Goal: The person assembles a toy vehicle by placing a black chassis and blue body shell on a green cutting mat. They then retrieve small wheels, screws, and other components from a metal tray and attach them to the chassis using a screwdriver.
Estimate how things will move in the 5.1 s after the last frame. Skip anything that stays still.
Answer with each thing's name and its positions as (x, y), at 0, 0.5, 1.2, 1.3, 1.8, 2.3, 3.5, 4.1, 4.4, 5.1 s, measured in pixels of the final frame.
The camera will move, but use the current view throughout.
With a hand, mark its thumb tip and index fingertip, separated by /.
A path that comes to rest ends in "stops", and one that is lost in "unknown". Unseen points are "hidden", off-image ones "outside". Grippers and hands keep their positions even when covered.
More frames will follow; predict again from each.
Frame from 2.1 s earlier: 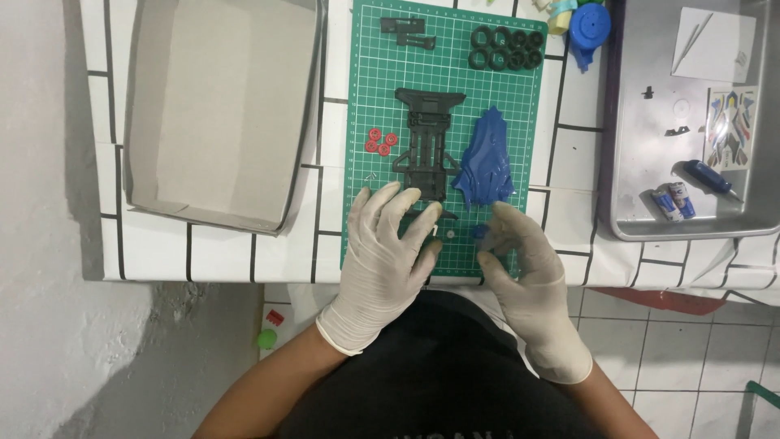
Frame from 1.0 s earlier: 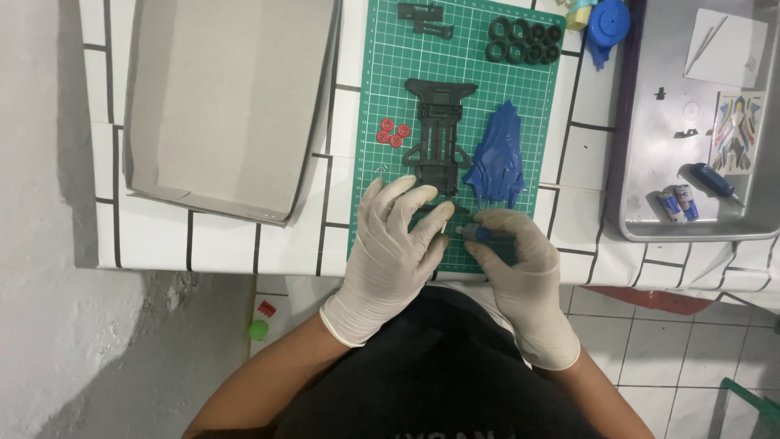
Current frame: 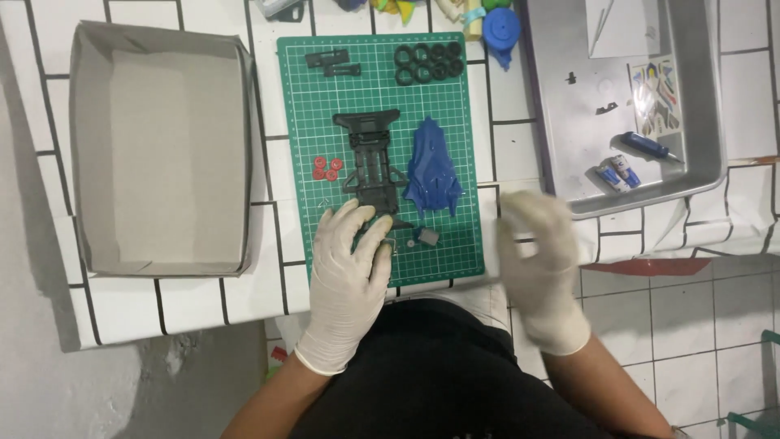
small black plastic clip: (606, 109) (604, 99) (575, 70) (574, 55) (465, 74) (365, 91) stops
tiny black plastic knob: (570, 78) (570, 78) (571, 70) (570, 56) (458, 73) (355, 88) stops
left hand: (387, 240)/(390, 215) (353, 252)/(347, 227) (318, 244)/(316, 221) (316, 244)/(314, 221) (321, 248)/(318, 223) (329, 247)/(326, 224) (428, 265)/(418, 239) (411, 247)/(411, 227) (411, 243)/(411, 225) (419, 252)/(407, 233)
right hand: (497, 217)/(497, 198) (610, 110)/(605, 108) (581, 77)/(572, 68) (578, 64)/(571, 50) (361, 91)/(346, 72) (432, 162)/(423, 148) (416, 270)/(423, 229) (413, 250)/(411, 231) (415, 248)/(414, 229) (417, 248)/(415, 240)

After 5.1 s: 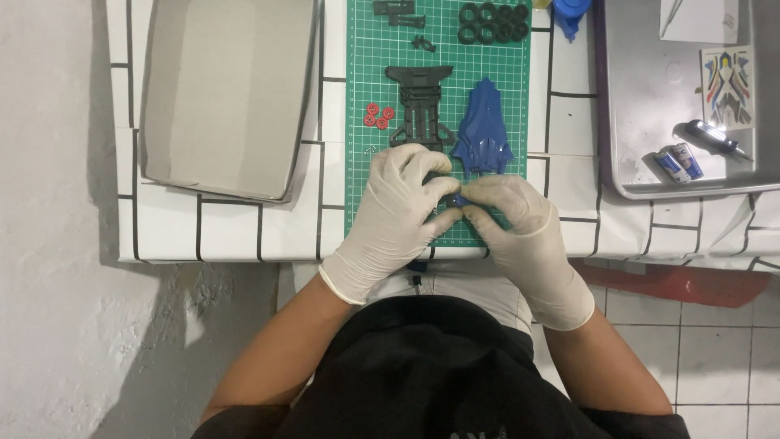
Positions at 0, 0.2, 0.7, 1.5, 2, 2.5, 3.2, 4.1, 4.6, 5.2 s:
small silver motor with blue cap: (456, 200) (460, 200) (457, 206) (461, 211) (458, 215) (457, 217) (427, 174) (384, 190) (355, 169) (383, 187)
tiny white pinion gear: hidden hidden hidden hidden hidden hidden (452, 179) (406, 194) (373, 170) (400, 185)
left hand: (462, 213)/(453, 189) (461, 213)/(450, 192) (460, 216)/(450, 198) (457, 205)/(454, 185) (454, 213)/(453, 191) (453, 215)/(453, 194) (448, 180)/(445, 157) (403, 199)/(398, 180) (373, 170)/(359, 150) (406, 191)/(393, 172)
right hand: (463, 205)/(463, 194) (479, 193)/(472, 186) (456, 197)/(459, 222) (462, 211)/(487, 234) (461, 214)/(492, 232) (460, 214)/(491, 232) (478, 222)/(493, 188) (455, 213)/(459, 190) (437, 192)/(433, 153) (473, 182)/(490, 112)

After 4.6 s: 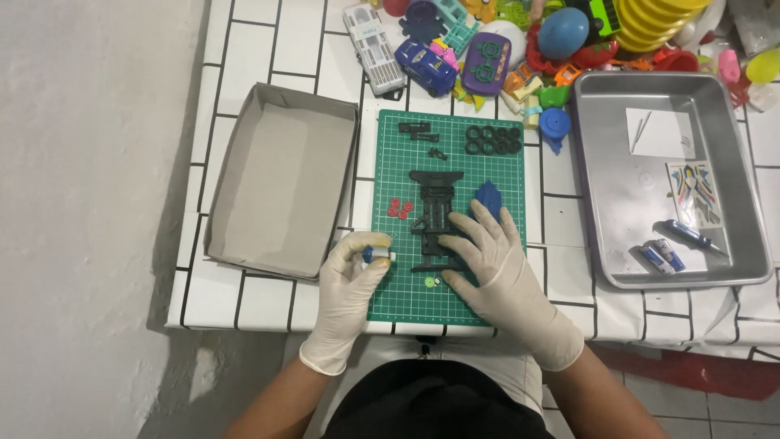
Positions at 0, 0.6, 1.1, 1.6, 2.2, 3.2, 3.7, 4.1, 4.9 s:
small silver motor with blue cap: (377, 254) (401, 270) (426, 279) (427, 277) (427, 275) (418, 274) (441, 304) (468, 328) (495, 288)
blue car body shell: (489, 205) (487, 223) (484, 223) (484, 221) stops
tiny white pinion gear: (392, 256) (415, 271) hidden hidden hidden hidden hidden hidden hidden
left hand: (393, 256)/(382, 239) (421, 277)/(410, 259) (444, 289)/(432, 269) (445, 287)/(434, 268) (444, 285)/(433, 265) (441, 283)/(426, 264) (461, 308)/(451, 287) (457, 318)/(464, 312) (421, 311)/(415, 288)
right hand: (446, 274)/(443, 241) (478, 267)/(490, 211) (482, 267)/(482, 218) (481, 262)/(480, 218) (480, 262)/(480, 220) (484, 261)/(497, 216) (463, 323)/(476, 288) (465, 342)/(472, 304) (499, 300)/(500, 277)

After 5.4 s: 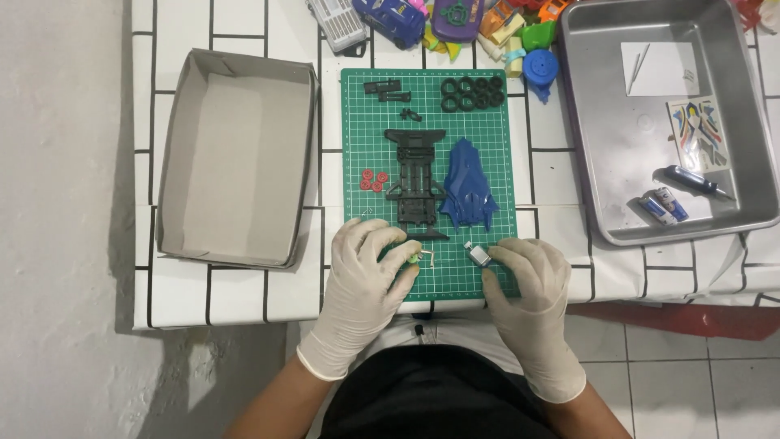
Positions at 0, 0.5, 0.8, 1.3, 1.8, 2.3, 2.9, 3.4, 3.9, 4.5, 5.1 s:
L-shaped metal contact: (428, 256) (427, 256) (426, 255) (425, 255) (435, 299) (433, 254) (431, 206) hidden hidden (421, 202) (420, 202)
left hand: (418, 263)/(419, 244) (431, 253)/(419, 242) (425, 250)/(418, 247) (422, 248)/(419, 254) (433, 280)/(427, 285) (414, 247)/(410, 229) (409, 242)/(404, 215) (403, 239)/(403, 215) (402, 233)/(397, 213) (407, 240)/(406, 211) (406, 235)/(406, 210)
right hand: (488, 269)/(490, 252) (503, 271)/(512, 241) (503, 270)/(512, 240) (500, 269)/(506, 245) (436, 294)/(438, 299) (454, 253)/(454, 257) (435, 202)/(437, 200) (431, 203)/(432, 199) stops

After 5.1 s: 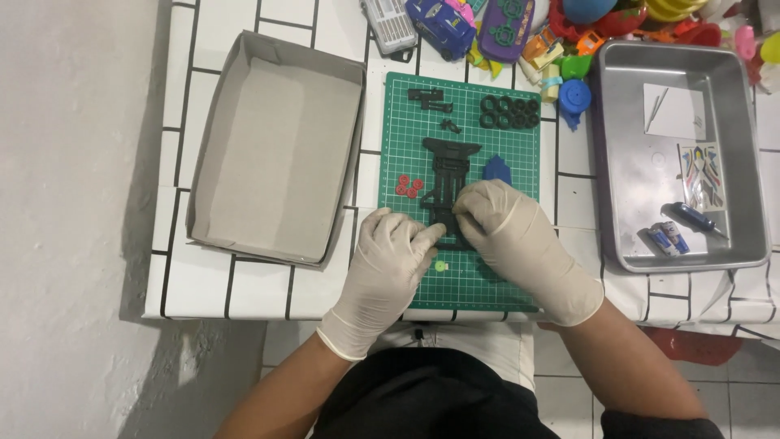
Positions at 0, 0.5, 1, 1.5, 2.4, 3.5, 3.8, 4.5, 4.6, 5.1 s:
tiny copper contact clip: hidden hidden hidden hidden (480, 312) (474, 299) (466, 284) (461, 278) (456, 275) (457, 268)
left hand: (439, 245)/(441, 221) (436, 255)/(442, 228) (435, 257)/(440, 229) (461, 272)/(451, 261) (480, 301)/(479, 306) (483, 312)/(476, 294) (475, 295)/(470, 282) (465, 283)/(466, 276) (460, 283)/(462, 271) (462, 276)/(463, 266)
right hand: (463, 218)/(459, 212) (460, 217)/(455, 202) (519, 246)/(520, 223) (547, 265)/(546, 254) (480, 309)/(493, 311) (476, 298)/(485, 299) (468, 289)/(475, 284) (464, 281)/(467, 274) stops

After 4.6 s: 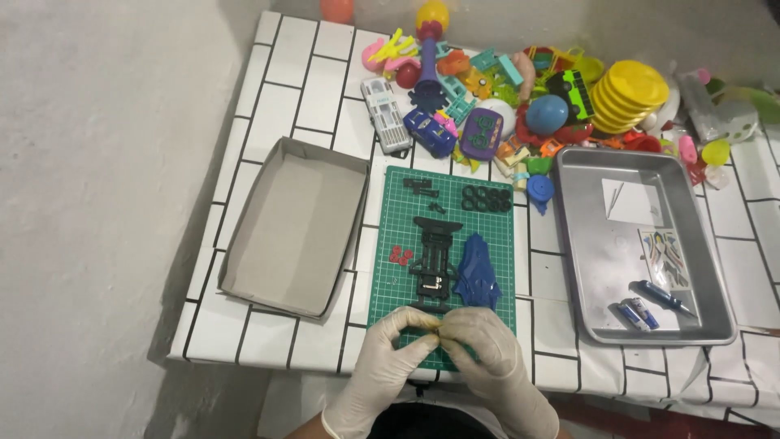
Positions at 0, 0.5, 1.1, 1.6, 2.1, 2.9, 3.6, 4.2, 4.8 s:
tiny copper contact clip: (436, 330) (437, 325) (445, 279) (433, 280) (434, 282) (434, 278) hidden hidden hidden
left hand: (440, 338)/(442, 328) (441, 332)/(443, 323) (430, 309)/(424, 286) (427, 306)/(420, 286) (431, 305)/(418, 284) (432, 296)/(415, 291) (432, 301)/(422, 286) (431, 308)/(426, 290) (432, 301)/(424, 288)
right hand: (441, 333)/(442, 329) (443, 331)/(444, 326) (445, 277)/(446, 275) (436, 283)/(439, 282) (440, 284)/(442, 284) (439, 278)/(437, 276) (446, 281)/(443, 266) (440, 279)/(441, 272) (439, 280)/(440, 273)

